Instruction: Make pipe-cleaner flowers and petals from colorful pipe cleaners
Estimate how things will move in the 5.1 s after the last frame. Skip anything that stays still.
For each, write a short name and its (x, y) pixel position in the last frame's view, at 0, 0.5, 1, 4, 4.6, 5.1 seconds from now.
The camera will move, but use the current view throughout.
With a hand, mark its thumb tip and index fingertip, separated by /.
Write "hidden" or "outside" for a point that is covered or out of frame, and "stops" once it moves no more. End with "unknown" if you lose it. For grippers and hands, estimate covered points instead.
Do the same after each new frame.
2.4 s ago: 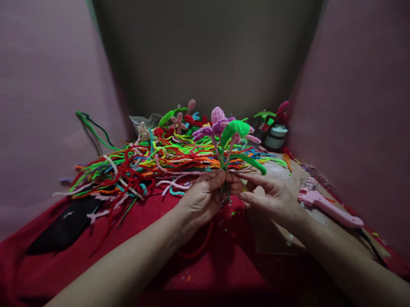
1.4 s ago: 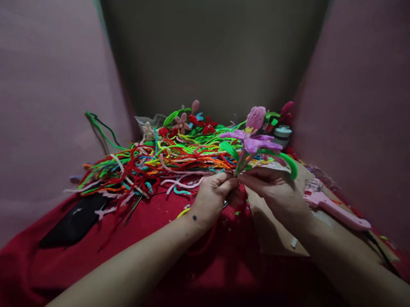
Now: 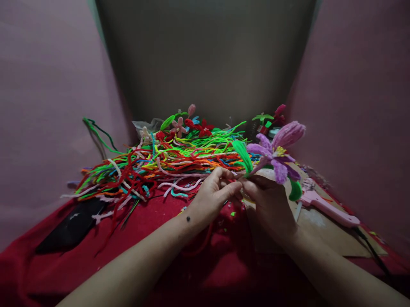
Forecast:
pink pipe-cleaner flower with green leaves: (266, 159) (265, 161) (264, 161) (244, 159) (249, 154) (242, 152)
left hand: (243, 183)/(239, 181) (240, 190)/(247, 180) (237, 190)/(244, 179) (238, 183)/(233, 192) (240, 182)/(233, 191) (233, 175)/(228, 184)
right hand: (240, 179)/(234, 176) (241, 181)/(236, 185) (239, 181)/(233, 182) (239, 178)/(232, 170) (238, 182)/(232, 181) (235, 176)/(231, 178)

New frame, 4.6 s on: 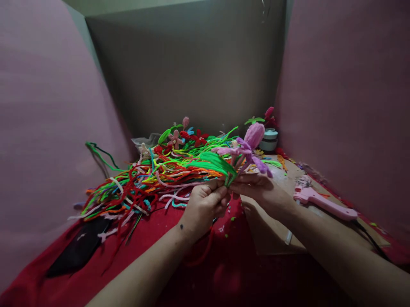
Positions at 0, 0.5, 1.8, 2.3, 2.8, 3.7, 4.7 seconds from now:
left hand: (231, 188)/(227, 197) (225, 181)/(222, 191) (230, 184)/(228, 193) (233, 191)/(231, 193) (228, 190)/(229, 197) (232, 189)/(229, 202) (235, 196)/(229, 201)
right hand: (230, 187)/(225, 187) (227, 182)/(223, 185) (231, 178)/(221, 179) (230, 181)/(225, 182) (232, 181)/(224, 184) (233, 181)/(229, 188) (231, 179)/(222, 176)

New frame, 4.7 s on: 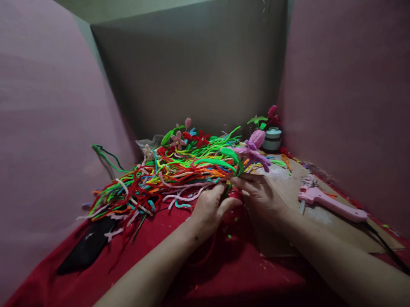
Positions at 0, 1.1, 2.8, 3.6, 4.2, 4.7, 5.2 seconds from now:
pink pipe-cleaner flower with green leaves: (242, 159) (236, 161) (244, 161) (244, 157) (249, 154) (250, 162) (252, 173)
small yellowish tape roll: hidden hidden hidden hidden (271, 199) (265, 196) (263, 200)
left hand: (238, 197)/(232, 201) (231, 194)/(232, 199) (230, 187)/(229, 199) (236, 191)/(234, 201) (239, 179)/(240, 185) (240, 182)/(245, 186) (248, 197)/(244, 197)
right hand: (233, 179)/(225, 176) (233, 183)/(228, 189) unknown

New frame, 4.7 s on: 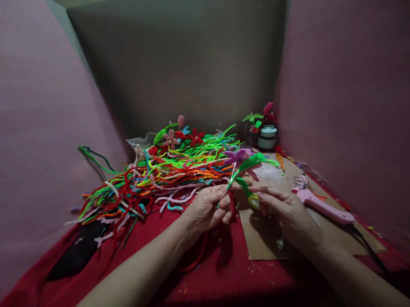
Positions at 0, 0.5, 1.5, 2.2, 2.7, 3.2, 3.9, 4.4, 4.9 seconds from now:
pink pipe-cleaner flower with green leaves: (240, 167) (243, 176) (240, 182) (246, 175) (256, 177) (259, 177) (252, 173) (251, 170) (256, 176)
small yellowish tape roll: (255, 201) (252, 206) (254, 208) (259, 209) (255, 211) hidden hidden hidden (252, 220)
left hand: (230, 188)/(234, 192) (238, 201)/(235, 201) (246, 214)/(238, 208) (241, 209)/(237, 207) (241, 218)/(246, 217) (252, 221)/(258, 223) (240, 206)/(248, 220) (238, 209)/(243, 222) (249, 212)/(257, 220)
right hand: (257, 192)/(249, 187) (252, 199)/(245, 199) (257, 202)/(250, 202) (264, 201)/(259, 205) (256, 198)/(259, 212) (250, 200)/(261, 215) (247, 198)/(245, 207) (239, 201)/(242, 216) (245, 198)/(243, 205)

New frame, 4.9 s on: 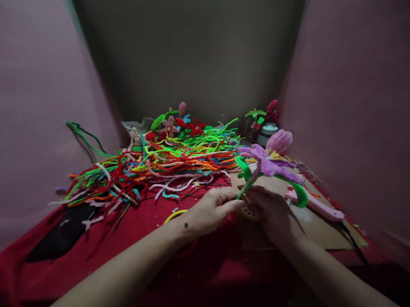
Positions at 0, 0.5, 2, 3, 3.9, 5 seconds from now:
pink pipe-cleaner flower with green leaves: (260, 168) (244, 161) (246, 179) (249, 178) (251, 179) (260, 180)
scissors with red and yellow handles: (183, 217) (183, 217) (187, 220) (220, 218) (186, 206) (186, 206)
small yellowish tape roll: (251, 211) (247, 205) (251, 205) (251, 206) (254, 220) (262, 209)
left hand: (251, 203)/(257, 211) (238, 194)/(239, 185) (197, 236)/(198, 223) (232, 239)/(233, 234) (247, 207)/(253, 199) (256, 226)/(266, 235)
right hand: (246, 190)/(243, 197) (246, 190)/(239, 190) (254, 191)/(248, 201) (254, 193)/(253, 204) (258, 203)/(257, 206) (271, 216)/(268, 209)

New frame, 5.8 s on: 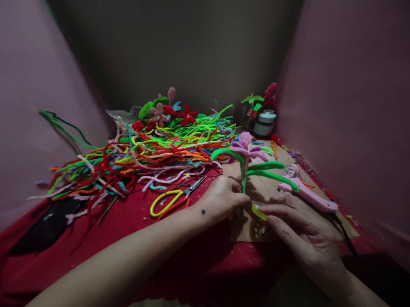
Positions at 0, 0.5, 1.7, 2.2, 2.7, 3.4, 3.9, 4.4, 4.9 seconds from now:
pink pipe-cleaner flower with green leaves: (245, 162) (228, 153) (225, 153) (234, 155) (236, 150) (230, 151) (229, 150) (233, 150) (236, 150)
small yellowish tape roll: (259, 211) (245, 196) (233, 198) hidden hidden (234, 198) (236, 198) stops
left hand: (251, 199)/(243, 205) (245, 195)/(234, 200) (225, 175)/(219, 178) (223, 172)/(219, 186) (227, 178)/(222, 180) (230, 178)/(223, 178) (224, 173)/(222, 169) (222, 174)/(226, 171) (219, 176)/(224, 177)
right hand: (269, 219)/(260, 212) (245, 188)/(239, 188) (219, 178)/(224, 187) (229, 175)/(226, 176) unknown

